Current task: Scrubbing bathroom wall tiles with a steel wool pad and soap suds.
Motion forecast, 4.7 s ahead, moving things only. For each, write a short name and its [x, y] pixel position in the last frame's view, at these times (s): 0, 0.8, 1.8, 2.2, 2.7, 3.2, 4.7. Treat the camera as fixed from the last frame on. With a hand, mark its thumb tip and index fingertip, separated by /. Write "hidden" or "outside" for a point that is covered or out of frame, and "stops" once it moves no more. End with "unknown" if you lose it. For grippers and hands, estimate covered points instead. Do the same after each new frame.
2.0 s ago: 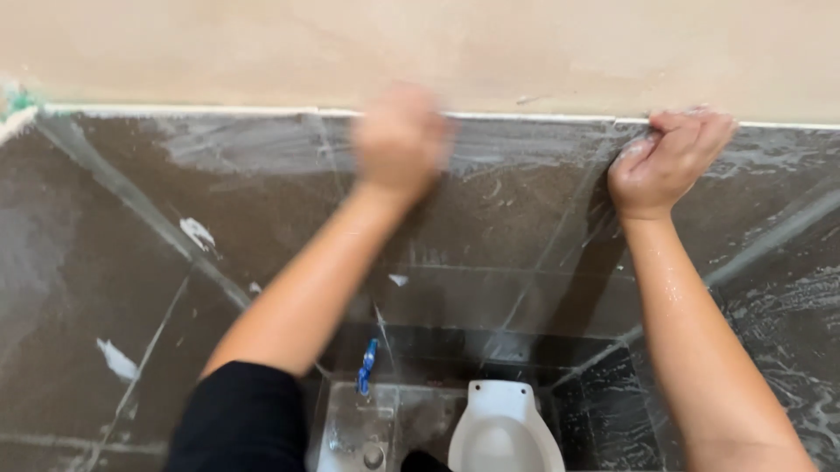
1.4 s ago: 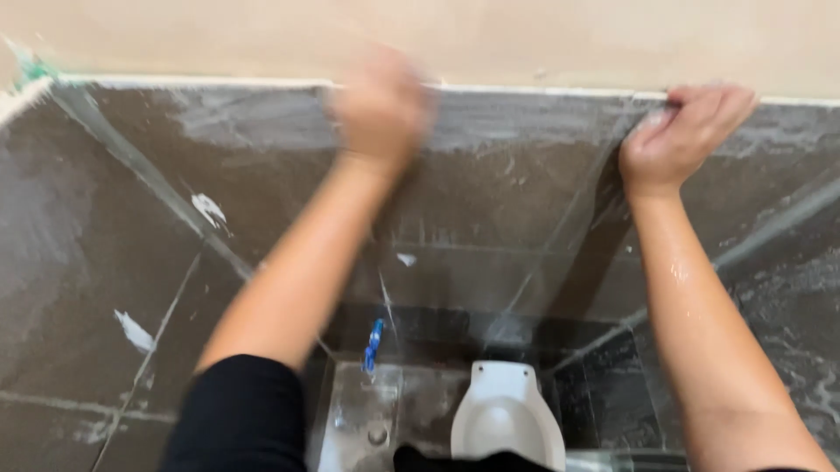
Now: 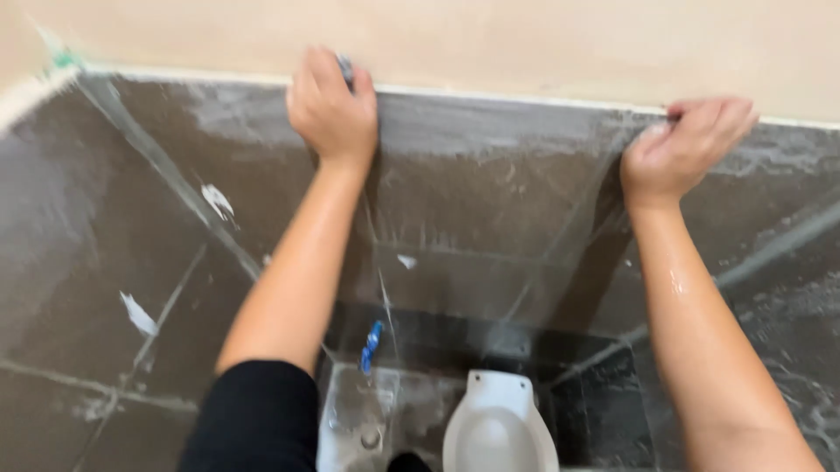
steel wool pad: [344, 69] [325, 54] hidden hidden hidden [192, 35] [392, 94]
left hand: [369, 68]/[351, 61] [337, 44]/[320, 41] [472, 76]/[461, 66] [496, 98]/[493, 97] [338, 95]/[331, 102] [220, 54]/[212, 50] [177, 119]/[149, 76]
right hand: [672, 128]/[675, 114] [667, 112]/[669, 97] [674, 99]/[684, 82] [671, 100]/[673, 79] [599, 115]/[598, 97] [322, 147]/[325, 94] [418, 101]/[395, 80]

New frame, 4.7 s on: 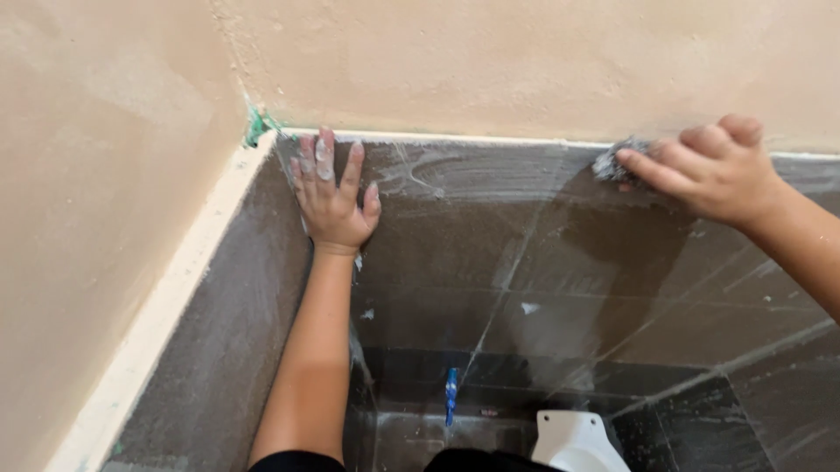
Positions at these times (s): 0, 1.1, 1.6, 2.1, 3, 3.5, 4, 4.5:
steel wool pad: [617, 161] [432, 162] [413, 152] [390, 149] [561, 141] [513, 153] [469, 128] [475, 146]
left hand: [374, 182]/[359, 143] [375, 197]/[362, 159] [378, 204]/[364, 167] [374, 199]/[351, 167] [366, 209]/[344, 178] [357, 265]/[333, 226] [377, 287]/[344, 235] [382, 290]/[346, 236]
right hand: [647, 168]/[631, 150] [459, 180]/[445, 177] [439, 175]/[433, 174] [416, 174]/[411, 170] [548, 180]/[548, 183] [504, 170]/[499, 170] [459, 165]/[450, 165] [481, 176]/[460, 167]

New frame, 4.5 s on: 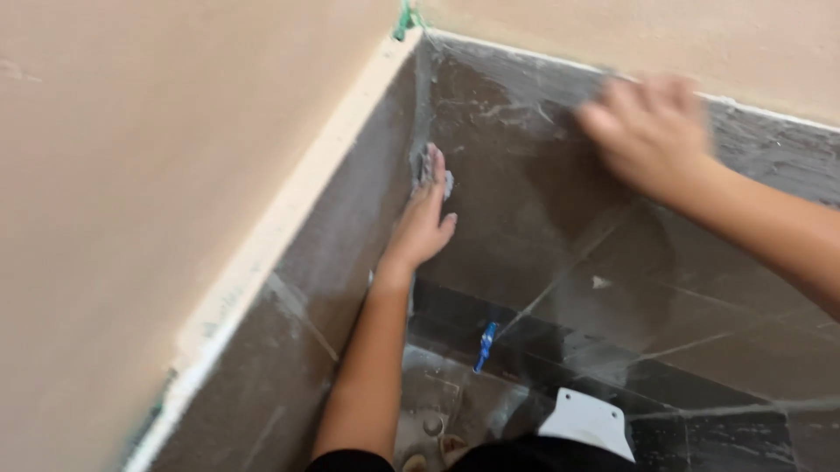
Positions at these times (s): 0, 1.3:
steel wool pad: [600, 89] [488, 28]
right hand: [594, 123]/[577, 108] [509, 56]/[502, 42]

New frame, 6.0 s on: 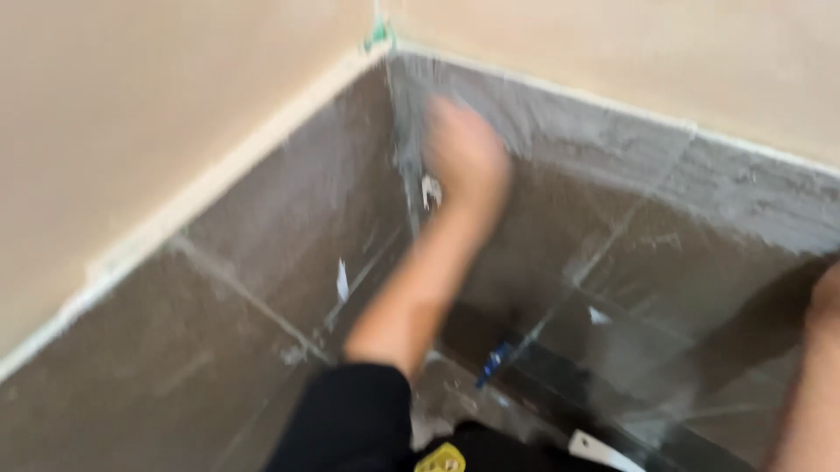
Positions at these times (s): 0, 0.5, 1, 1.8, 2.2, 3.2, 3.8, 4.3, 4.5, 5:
steel wool pad: hidden [478, 198] [507, 180] hidden hidden [463, 96] [576, 112] [578, 70] [678, 141] [716, 210]
left hand: [463, 114]/[455, 112] [485, 201]/[465, 177] [518, 189]/[508, 183] [535, 109]/[522, 101] unknown

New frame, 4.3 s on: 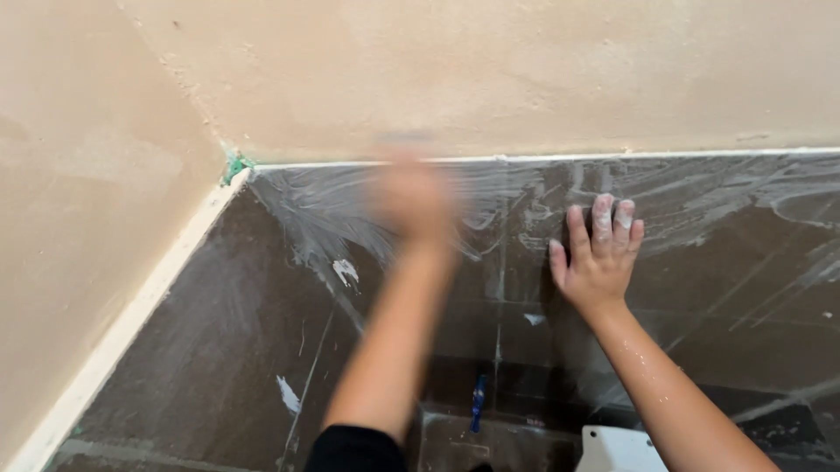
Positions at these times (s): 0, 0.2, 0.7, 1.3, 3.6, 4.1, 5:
steel wool pad: [408, 143] [509, 168] [570, 203] hidden outside outside [806, 285]
left hand: [414, 160]/[416, 160] [501, 179]/[498, 182] [555, 222]/[545, 222] [465, 318]/[465, 298] [538, 271]/[529, 206] [566, 246]/[624, 223] [598, 273]/[651, 241]
right hand: [556, 242]/[578, 207] [562, 247]/[578, 209] [580, 248]/[619, 217] [476, 322]/[470, 290] outside outside [785, 296]/outside

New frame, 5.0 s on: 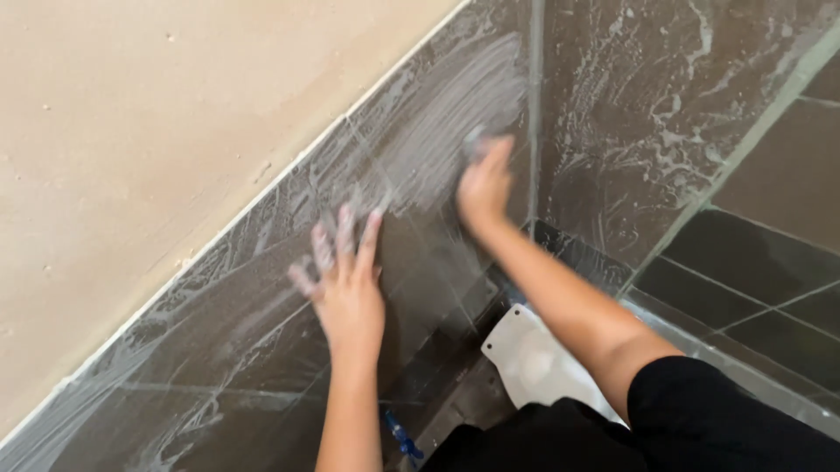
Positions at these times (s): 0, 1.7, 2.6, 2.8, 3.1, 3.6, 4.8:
steel wool pad: [478, 143] hidden [525, 68] [508, 100] [482, 146] [384, 207] [339, 257]
left hand: [371, 270]/[372, 218] [344, 308]/[354, 272] [377, 299]/[372, 254] [373, 295]/[381, 254] [360, 304]/[377, 256] [383, 372]/[359, 335] [359, 255]/[319, 264]

